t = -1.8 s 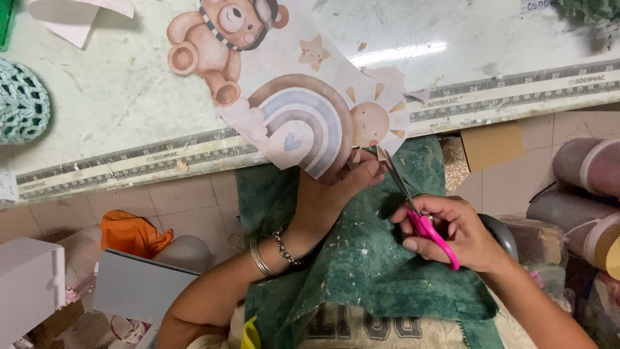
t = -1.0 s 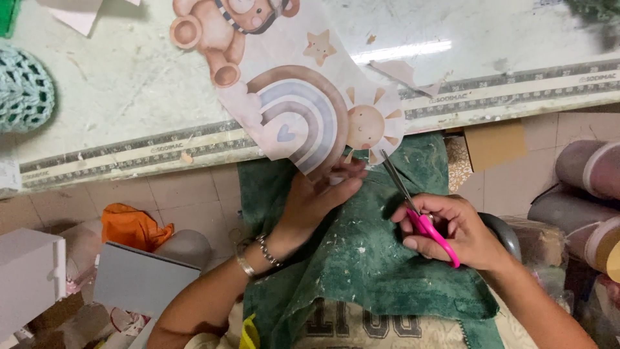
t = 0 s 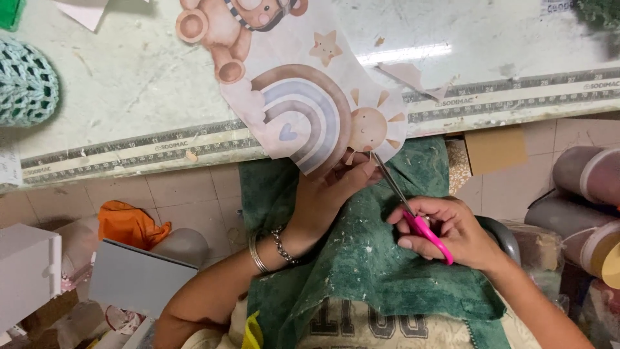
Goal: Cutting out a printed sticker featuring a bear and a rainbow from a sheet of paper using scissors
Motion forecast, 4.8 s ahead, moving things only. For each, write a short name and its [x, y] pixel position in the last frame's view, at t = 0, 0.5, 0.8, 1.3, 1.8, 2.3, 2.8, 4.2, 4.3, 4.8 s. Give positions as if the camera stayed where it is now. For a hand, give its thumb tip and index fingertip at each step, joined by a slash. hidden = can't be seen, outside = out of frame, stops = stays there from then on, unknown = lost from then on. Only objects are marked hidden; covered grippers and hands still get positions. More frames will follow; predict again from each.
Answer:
left hand: [361, 169]/[369, 165] [368, 170]/[374, 167] [366, 169]/[372, 165] [368, 171]/[372, 167] [367, 172]/[373, 167] [369, 170]/[375, 164] [370, 169]/[376, 161] [367, 168]/[372, 164] [367, 166]/[372, 161] [349, 152]/[362, 153]

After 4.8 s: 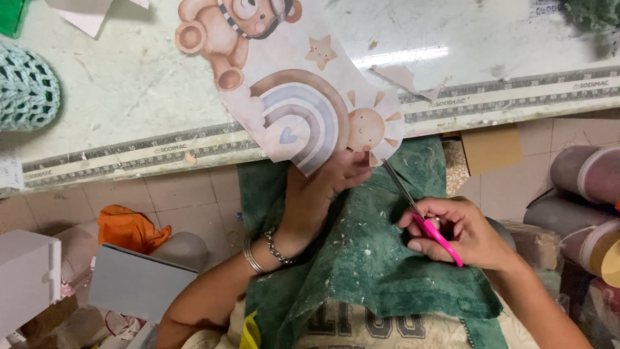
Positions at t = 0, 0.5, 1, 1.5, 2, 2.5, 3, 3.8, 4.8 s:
printed paper sheet with bear, rainbow and sun: [292, 82] [294, 84] [294, 84] [306, 140] [379, 186] [407, 202] stops
pink-handled scissors: [421, 217] [434, 215] [440, 214] [449, 215] [458, 208] [464, 201] [474, 205] [454, 192] [459, 196]
left hand: [345, 153]/[358, 155] [330, 170]/[359, 169] [353, 174]/[358, 155] [366, 156]/[374, 102] [440, 165]/[423, 155] [442, 178]/[403, 178] [434, 177]/[402, 179] [433, 179]/[404, 182] [420, 173]/[392, 175]
right hand: [408, 250]/[404, 230] [415, 242]/[415, 221] [406, 250]/[412, 210] [424, 244]/[425, 210] [432, 250]/[428, 215] [443, 250]/[421, 174] [430, 253]/[422, 177] [417, 245]/[412, 173] [424, 252]/[413, 175]

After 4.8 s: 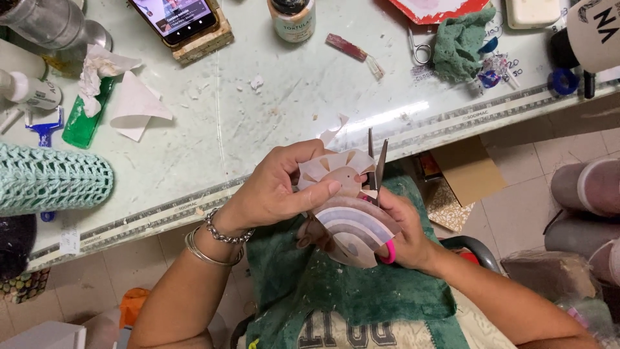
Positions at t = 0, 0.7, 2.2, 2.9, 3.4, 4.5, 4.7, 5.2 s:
printed paper sheet with bear, rainbow and sun: [345, 211] [342, 212] [319, 213] [317, 212] [316, 212] [316, 229] [314, 234] [327, 141]
pink-handled scissors: [375, 198] [374, 201] [368, 211] [368, 212] [368, 212] [438, 146] [404, 144] [445, 151]
left hand: [332, 182]/[318, 187] [328, 182]/[317, 186] [319, 181]/[312, 182] [319, 179]/[320, 179] [319, 181]/[312, 182] [332, 207]/[323, 200] [345, 212]/[335, 198] [357, 293]/[339, 285]
right hand: [356, 239]/[346, 191] [350, 230]/[352, 215] [357, 239]/[362, 227] [356, 241]/[360, 228] [358, 241]/[361, 228] [392, 198]/[403, 158] [363, 193]/[379, 164] [390, 165]/[415, 157]

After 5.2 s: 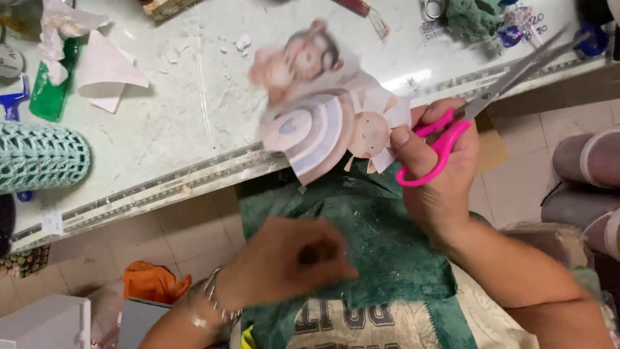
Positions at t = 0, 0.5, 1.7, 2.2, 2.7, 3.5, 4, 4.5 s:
printed paper sheet with bear, rainbow and sun: [325, 105] [311, 101] [321, 86] stops
pink-handled scissors: [463, 116] [406, 141] [398, 203] stops
left hand: [355, 274]/[336, 264] [348, 177]/[356, 159] [366, 156]/[366, 164] [366, 156]/[367, 163] [364, 159]/[366, 165] stops
right hand: [397, 134]/[427, 125] [359, 162]/[381, 148] [384, 232]/[383, 219] stops

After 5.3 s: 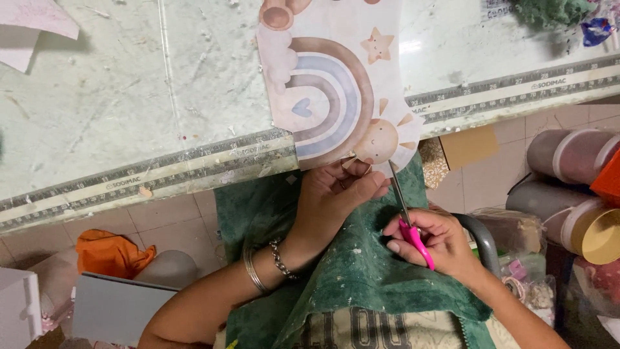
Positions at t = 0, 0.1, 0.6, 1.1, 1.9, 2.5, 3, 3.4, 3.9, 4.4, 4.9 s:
printed paper sheet with bear, rainbow and sun: [333, 69] [333, 69] [323, 72] [297, 100] [280, 106] [277, 107] [274, 108] [264, 113] [261, 114] [254, 115] [256, 116]
pink-handled scissors: [408, 223] [407, 223] [407, 232] [384, 235] [359, 233] [355, 231] [351, 230] [355, 225] [361, 221] [361, 217] [360, 215]
left hand: [382, 179]/[381, 182] [381, 178]/[380, 182] [357, 182]/[354, 187] [283, 209]/[290, 205] [263, 215]/[271, 209] [258, 219]/[270, 208] [257, 218]/[267, 206] [251, 220]/[257, 222] [249, 225]/[253, 223] [244, 226]/[249, 228] [248, 225]/[250, 228]
right hand: [386, 251]/[390, 240] [388, 252]/[390, 240] [392, 260]/[390, 246] [388, 274]/[372, 257] [369, 270]/[354, 261] [367, 270]/[352, 259] [363, 269]/[346, 259] [368, 264]/[352, 253] [373, 257]/[353, 245] [376, 256]/[357, 244] [370, 253]/[355, 240]

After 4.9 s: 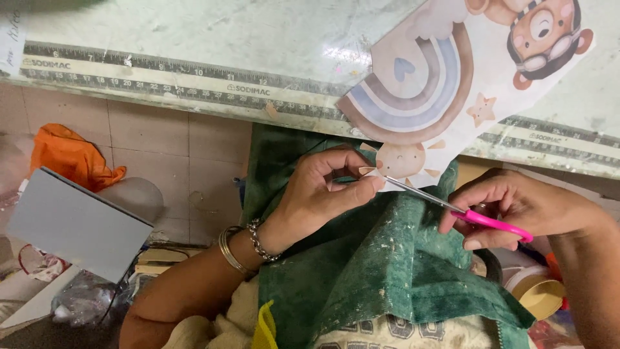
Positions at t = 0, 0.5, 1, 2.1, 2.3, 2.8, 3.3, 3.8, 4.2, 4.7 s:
pink-handled scissors: [461, 212] [460, 214] [456, 212] [448, 215] [447, 215] [447, 216] [445, 217] [442, 219] stops
left hand: [379, 184]/[371, 188] [378, 185]/[373, 185] [378, 184]/[368, 186] [381, 185]/[375, 182] [382, 185]/[377, 183] [383, 183]/[381, 183] stops
right hand: [464, 251]/[443, 234] [465, 252]/[442, 232] [459, 251]/[438, 232] [448, 254]/[430, 237] [446, 255]/[428, 235] [448, 254]/[430, 238] [444, 255]/[428, 238] [438, 255]/[425, 240] stops

